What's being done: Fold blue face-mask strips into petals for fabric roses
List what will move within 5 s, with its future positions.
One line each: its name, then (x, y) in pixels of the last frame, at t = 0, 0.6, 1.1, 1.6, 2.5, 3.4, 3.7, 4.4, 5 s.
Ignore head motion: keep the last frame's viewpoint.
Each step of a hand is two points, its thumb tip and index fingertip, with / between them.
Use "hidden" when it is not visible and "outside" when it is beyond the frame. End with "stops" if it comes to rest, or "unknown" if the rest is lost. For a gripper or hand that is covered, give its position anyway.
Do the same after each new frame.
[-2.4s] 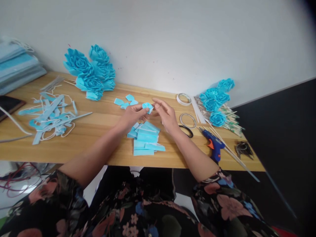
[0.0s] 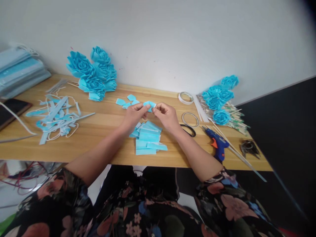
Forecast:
wooden toothpick: hidden hidden hidden (171, 111) (170, 122) (171, 125) (171, 125) (172, 109) (155, 108)
small white tape piece: hidden hidden hidden hidden (165, 122) (165, 122) (164, 123) (168, 105) (150, 105)
right hand: (153, 109)/(156, 113) (152, 110)/(155, 114) (156, 106)/(156, 111) (175, 112)/(173, 115) (173, 124)/(171, 123) (173, 126)/(171, 127) (173, 126)/(172, 126) (172, 109)/(168, 108) (156, 110)/(149, 109)

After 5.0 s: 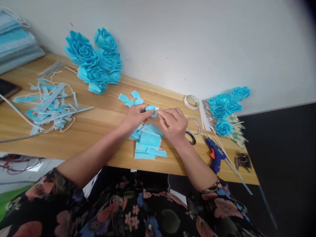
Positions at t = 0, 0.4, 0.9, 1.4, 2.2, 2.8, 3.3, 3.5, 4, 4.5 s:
right hand: (161, 115)/(154, 112) (160, 115)/(153, 113) (162, 114)/(157, 112) (161, 114)/(155, 113) (163, 111)/(161, 104) (157, 115)/(156, 105) (160, 114)/(158, 105) (158, 114)/(156, 106) (160, 114)/(158, 104) (158, 114)/(155, 106)

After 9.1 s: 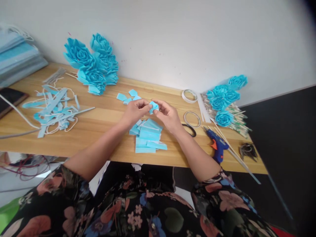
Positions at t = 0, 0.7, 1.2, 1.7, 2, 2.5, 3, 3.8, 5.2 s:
wooden toothpick: hidden hidden hidden hidden (168, 103) (166, 118) (165, 120) (169, 121) (161, 107)
small white tape piece: hidden hidden hidden hidden (166, 122) (166, 122) (166, 122) (166, 122) (156, 106)
left hand: (154, 106)/(150, 110) (154, 110)/(150, 111) (157, 112)/(150, 116) (155, 112)/(151, 116) (150, 106)/(148, 110) (151, 106)/(149, 110) (151, 106)/(149, 110) (151, 106)/(149, 110) (153, 109)/(150, 115)
right hand: (153, 111)/(151, 101) (158, 105)/(156, 100) (159, 104)/(157, 99) (162, 102)/(159, 98) (168, 106)/(165, 104) (169, 123)/(166, 119) (168, 125)/(164, 122) (172, 122)/(169, 123) (162, 107)/(156, 105)

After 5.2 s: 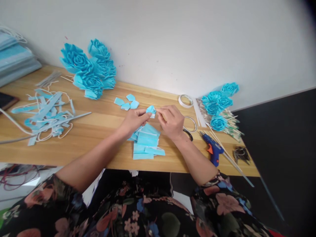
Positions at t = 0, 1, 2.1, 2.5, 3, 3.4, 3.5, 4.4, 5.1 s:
folded blue mask petal: (151, 111) (154, 113) (154, 113) (153, 112) (154, 113) (154, 116) (155, 117) (153, 110) (152, 109)
right hand: (159, 112)/(154, 111) (155, 115)/(155, 104) (159, 111)/(156, 104) (154, 116)/(154, 105) (154, 116)/(153, 106) (157, 113)/(155, 106) (156, 114)/(154, 106) (155, 115)/(155, 117) (156, 115)/(155, 116)

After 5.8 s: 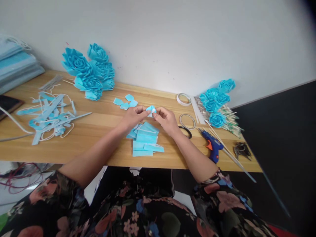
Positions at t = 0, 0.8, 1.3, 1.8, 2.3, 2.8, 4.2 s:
folded blue mask petal: (151, 111) (148, 115) (120, 91) (119, 96) stops
left hand: (152, 111)/(147, 115) (150, 107)/(146, 113) (122, 90)/(121, 92) (111, 97)/(110, 85) (115, 97)/(118, 89) (132, 98)/(133, 97) (144, 102)/(150, 110)
right hand: (153, 113)/(154, 116) (151, 116)/(155, 118) (157, 111)/(153, 112) (156, 112)/(152, 113) (157, 112)/(152, 113) (160, 110)/(155, 111) (153, 117)/(153, 114)

